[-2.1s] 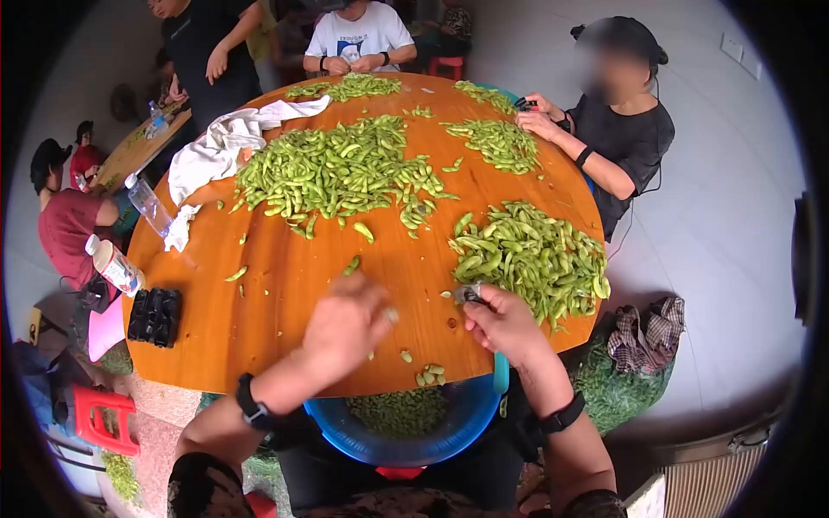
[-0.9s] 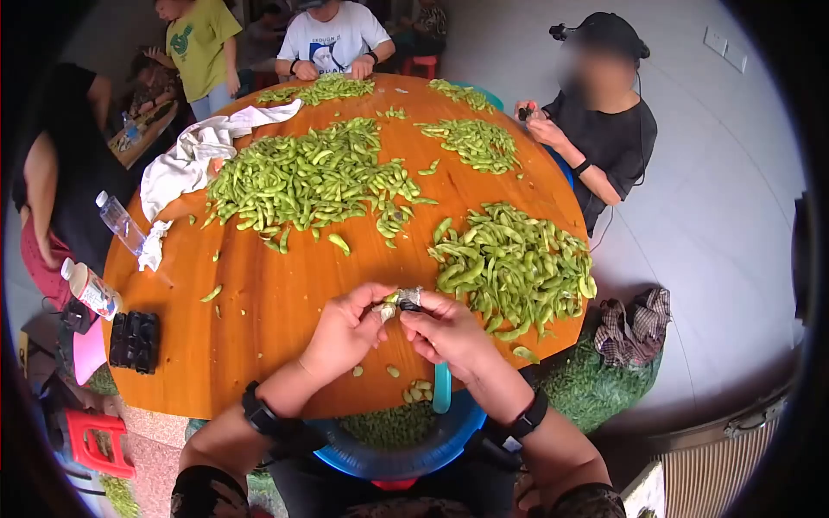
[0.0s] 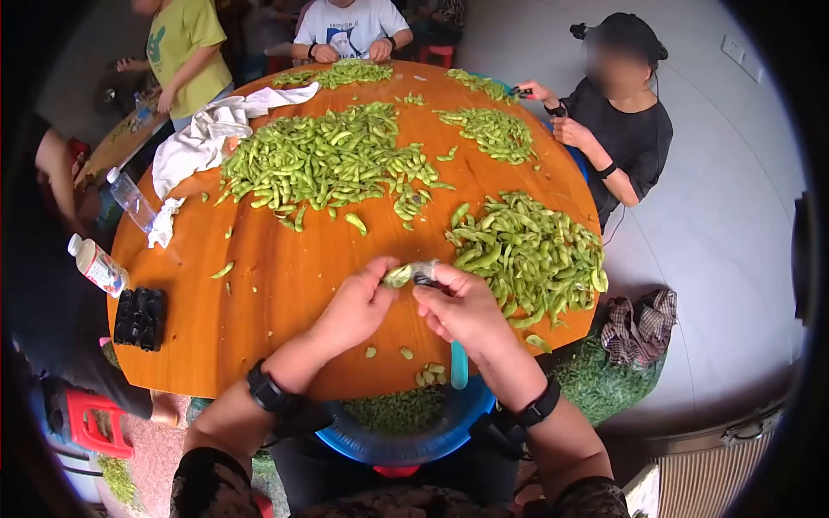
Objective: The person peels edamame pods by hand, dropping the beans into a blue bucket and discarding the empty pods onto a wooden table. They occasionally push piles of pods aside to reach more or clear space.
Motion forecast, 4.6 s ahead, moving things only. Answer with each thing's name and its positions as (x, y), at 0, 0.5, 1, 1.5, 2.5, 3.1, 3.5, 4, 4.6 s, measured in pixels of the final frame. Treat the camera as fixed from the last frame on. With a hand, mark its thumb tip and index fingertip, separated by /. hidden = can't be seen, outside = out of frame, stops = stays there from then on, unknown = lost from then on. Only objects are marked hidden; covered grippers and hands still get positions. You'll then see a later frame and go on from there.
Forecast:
small shelling tool with teal handle: (447, 321) (498, 318) (457, 323) (449, 328) (458, 328) (458, 325) (458, 314) (440, 323) (459, 335)
green edamame pod: (400, 275) (463, 291) hidden hidden hidden hidden hidden hidden hidden
green edamame pod: (356, 223) (359, 225) (412, 268) (408, 277) (415, 285) (430, 306) (430, 293) hidden hidden
green edamame pod: hidden hidden (359, 226) (359, 226) (359, 226) (361, 232) (387, 284) (398, 309) (408, 286)
left hand: (386, 287)/(397, 269) (343, 224)/(356, 214) (398, 285)/(414, 263) (397, 302)/(409, 267) (389, 297)/(404, 293) (353, 239)/(364, 225) (389, 292)/(389, 276) (397, 321)/(391, 310) (398, 311)/(409, 260)
right hand: (419, 292)/(411, 282) (478, 289)/(470, 290) (424, 298)/(413, 296) (418, 299)/(409, 299) (433, 306)/(426, 293) (457, 318)/(450, 304) (450, 312)/(446, 300) (425, 325)/(421, 313) (425, 310)/(417, 307)

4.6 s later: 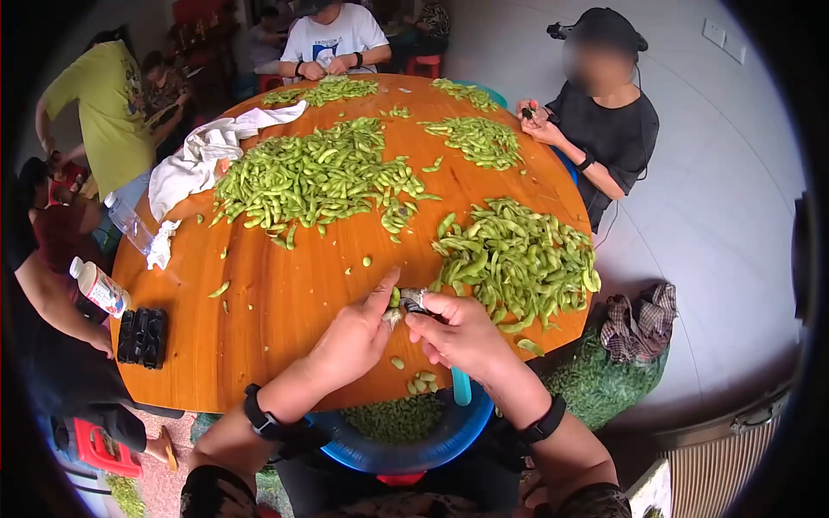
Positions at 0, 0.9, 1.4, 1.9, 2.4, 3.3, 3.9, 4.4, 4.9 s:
small shelling tool with teal handle: (446, 343) (441, 338) (434, 335) (433, 334) (444, 328) (430, 337) (474, 336) (473, 340) (422, 373)
green edamame pod: (394, 298) (392, 291) (385, 292) (385, 289) (397, 295) (396, 326) (414, 306) (414, 306) hidden
green edamame pod: (220, 290) (220, 290) (220, 290) (220, 290) (220, 290) (220, 290) (220, 290) (254, 298) (364, 324)
left hand: (385, 323)/(393, 272) (388, 306)/(405, 278) (384, 294)/(397, 281) (380, 288)/(396, 290) (375, 292)/(384, 282) (389, 309)/(398, 297) (277, 309)/(274, 296) (253, 300)/(253, 291) (356, 340)/(367, 311)
right hand: (410, 320)/(403, 317) (410, 304)/(406, 306) (398, 307)/(391, 307) (403, 304)/(396, 301) (410, 301)/(412, 300) (395, 308)/(406, 321) (448, 299)/(443, 305) (442, 308)/(433, 303) (383, 342)/(382, 349)

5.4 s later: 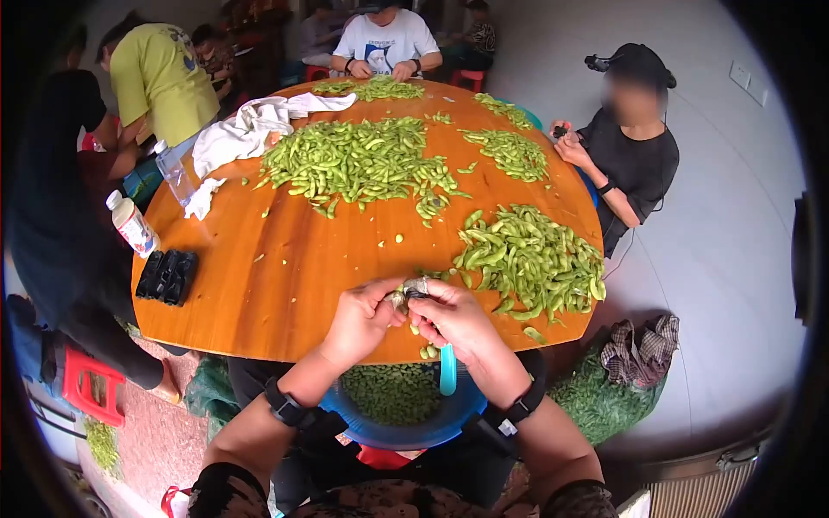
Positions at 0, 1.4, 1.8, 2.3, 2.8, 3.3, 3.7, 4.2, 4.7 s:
small shelling tool with teal handle: (439, 337) (498, 303) (495, 293) (490, 280) (496, 284) (477, 276) (476, 276) (475, 284) (475, 286)
green edamame pod: (400, 297) (449, 274) hidden hidden hidden hidden hidden hidden hidden
green edamame pod: hidden hidden (416, 206) (429, 228) (423, 241) hidden hidden hidden hidden
green edamame pod: hidden hidden hidden hidden (441, 199) (439, 228) (439, 232) (441, 245) (439, 239)
left hand: (392, 303)/(407, 283) (422, 284)/(431, 274) (412, 216)/(424, 211) (420, 231)/(425, 228) (433, 209)/(443, 203) (430, 234)/(448, 224) (426, 244)/(448, 226) (426, 255)/(439, 220) (430, 248)/(449, 232)
right hand: (413, 301)/(406, 301) (476, 284)/(475, 288) (476, 273)/(477, 270) (462, 251)/(457, 249) (472, 254)/(467, 252) (452, 243)/(443, 243) (448, 245)/(441, 248) (449, 252)/(445, 246) (450, 252)/(443, 247)

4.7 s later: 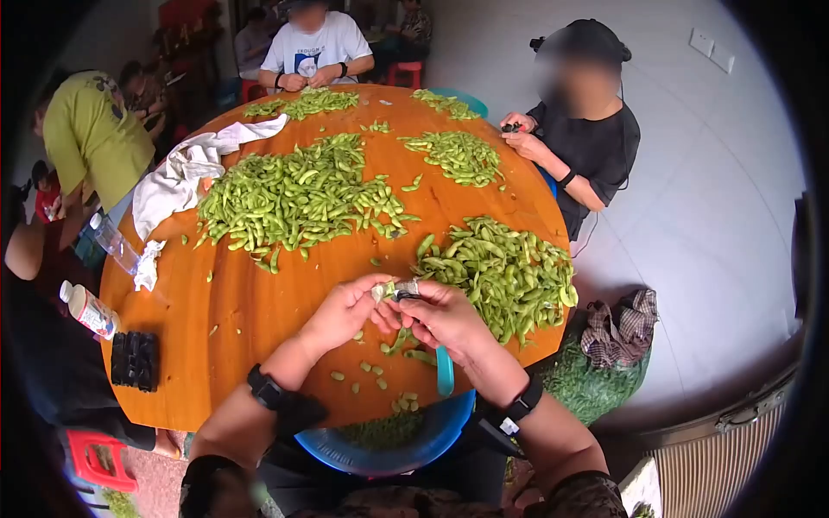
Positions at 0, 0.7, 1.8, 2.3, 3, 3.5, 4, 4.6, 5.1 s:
small shelling tool with teal handle: (435, 337) (409, 340) (447, 361) (501, 335) (573, 273) (578, 296) (583, 323) (485, 317) (467, 308)
pile of empty edamame pods: (497, 276) (497, 276) (497, 276) (497, 276) (513, 278) (573, 365) hidden hidden hidden
bunch of unshelled edamame pods: (328, 208) (328, 208) (328, 208) (328, 208) (328, 208) (328, 208) (317, 211) (341, 256) (345, 255)
green edamame pod: (389, 290) (387, 307) hidden hidden hidden hidden hidden hidden hidden
green edamame pod: hidden (375, 293) (375, 293) (414, 308) hidden hidden hidden hidden hidden
left hand: (380, 299)/(399, 278) (346, 318)/(350, 307) (388, 409)/(403, 382) (405, 324)/(408, 304) (475, 304)/(468, 230) (558, 371)/(601, 312) (335, 221)/(329, 191) (311, 197)/(308, 190) (319, 223)/(315, 216)
right hand: (403, 304)/(394, 300) (403, 345)/(407, 327) (446, 360)/(449, 345) (494, 336)/(503, 328) (566, 276)/(572, 270) (616, 340)/(614, 331) (576, 322)/(576, 319) (477, 321)/(475, 310) (454, 315)/(450, 308)

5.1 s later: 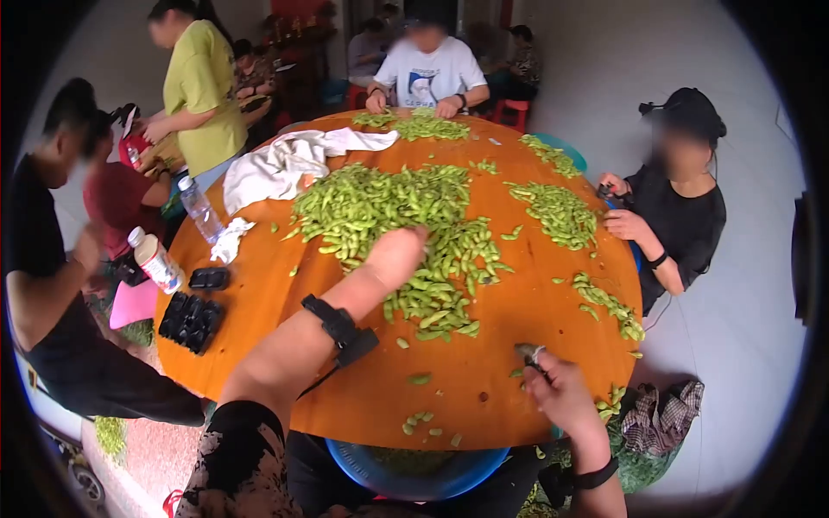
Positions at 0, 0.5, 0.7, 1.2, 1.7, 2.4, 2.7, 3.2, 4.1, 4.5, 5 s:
small shelling tool with teal handle: (540, 370) (493, 390) (495, 399) (493, 394) (491, 391) (480, 406) (493, 410) (481, 420) (528, 405) (496, 403) (488, 406)
green edamame pod: hidden (458, 339) (464, 343) (461, 343) (458, 338) (540, 391) (540, 391) (540, 391) hidden hidden hidden
green edamame pod: hidden hidden hidden hidden (421, 379) (450, 351) (469, 360) (529, 379) hidden hidden hidden
green edamame pod: hidden hidden hidden hidden hidden hidden hidden (447, 362) (539, 346) stops
green edamame pod: hidden hidden hidden hidden hidden hidden hidden hidden (427, 317) (464, 344) (460, 353)
left hand: (418, 252)/(416, 244) (449, 354)/(459, 330) (454, 357)/(465, 336) (451, 353)/(464, 338) (446, 336)/(462, 330) (445, 353)/(459, 349) (438, 361)/(455, 356) (442, 370)/(448, 355) (426, 319)/(428, 307) (454, 360)/(470, 333) (451, 361)/(468, 342)
right hand: (527, 375)/(525, 366) (471, 359)/(467, 361) (472, 364)/(467, 364) (474, 357)/(468, 352) (472, 351)/(465, 348) (460, 367)/(455, 359) (480, 369)/(476, 369) (462, 380)/(458, 383) (512, 373)/(505, 367) (472, 366)/(464, 363) (469, 367)/(464, 363)

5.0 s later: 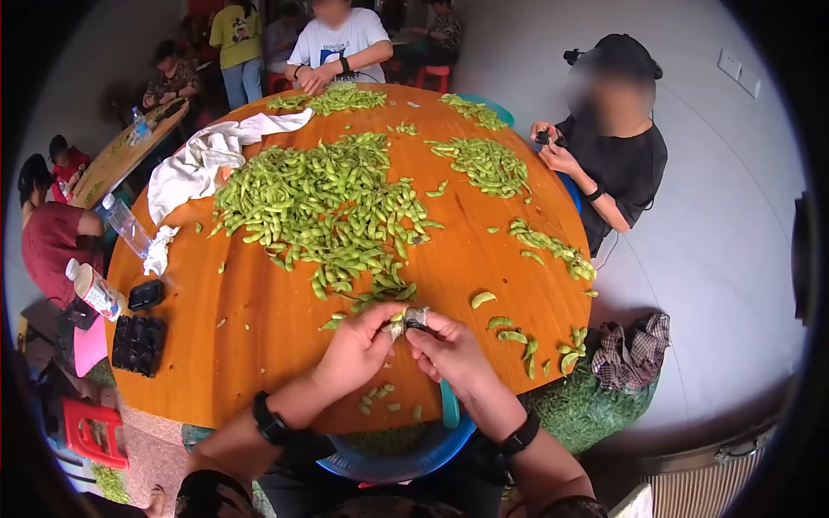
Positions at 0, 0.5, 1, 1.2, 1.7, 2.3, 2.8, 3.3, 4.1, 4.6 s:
small shelling tool with teal handle: (440, 370) (441, 362) (433, 379) (442, 377) (442, 385) (431, 391) (479, 369) (486, 369) (447, 377) (436, 375)
green edamame pod: (398, 319) (392, 309) (393, 329) (399, 333) (401, 339) (390, 347) (444, 324) (449, 327) hidden hidden
green edamame pod: (333, 324) (333, 324) (333, 324) (333, 324) (333, 324) (333, 324) (333, 324) (366, 332) (407, 323) (399, 326)
left hand: (390, 330)/(404, 306) (381, 313)/(398, 299) (384, 338)/(400, 308) (391, 348)/(408, 312) (393, 348)/(411, 317) (381, 353)/(395, 333) (363, 373)/(382, 358) (361, 342)/(365, 324) (395, 337)/(412, 310) (390, 332)/(407, 315)
right hand: (410, 332)/(405, 328) (412, 322)/(402, 319) (400, 345)/(394, 340) (414, 340)/(408, 337) (411, 347)/(405, 343) (398, 363)/(391, 351) (460, 332)/(452, 329) (468, 332)/(458, 327) (420, 342)/(414, 344) (413, 336)/(405, 331)

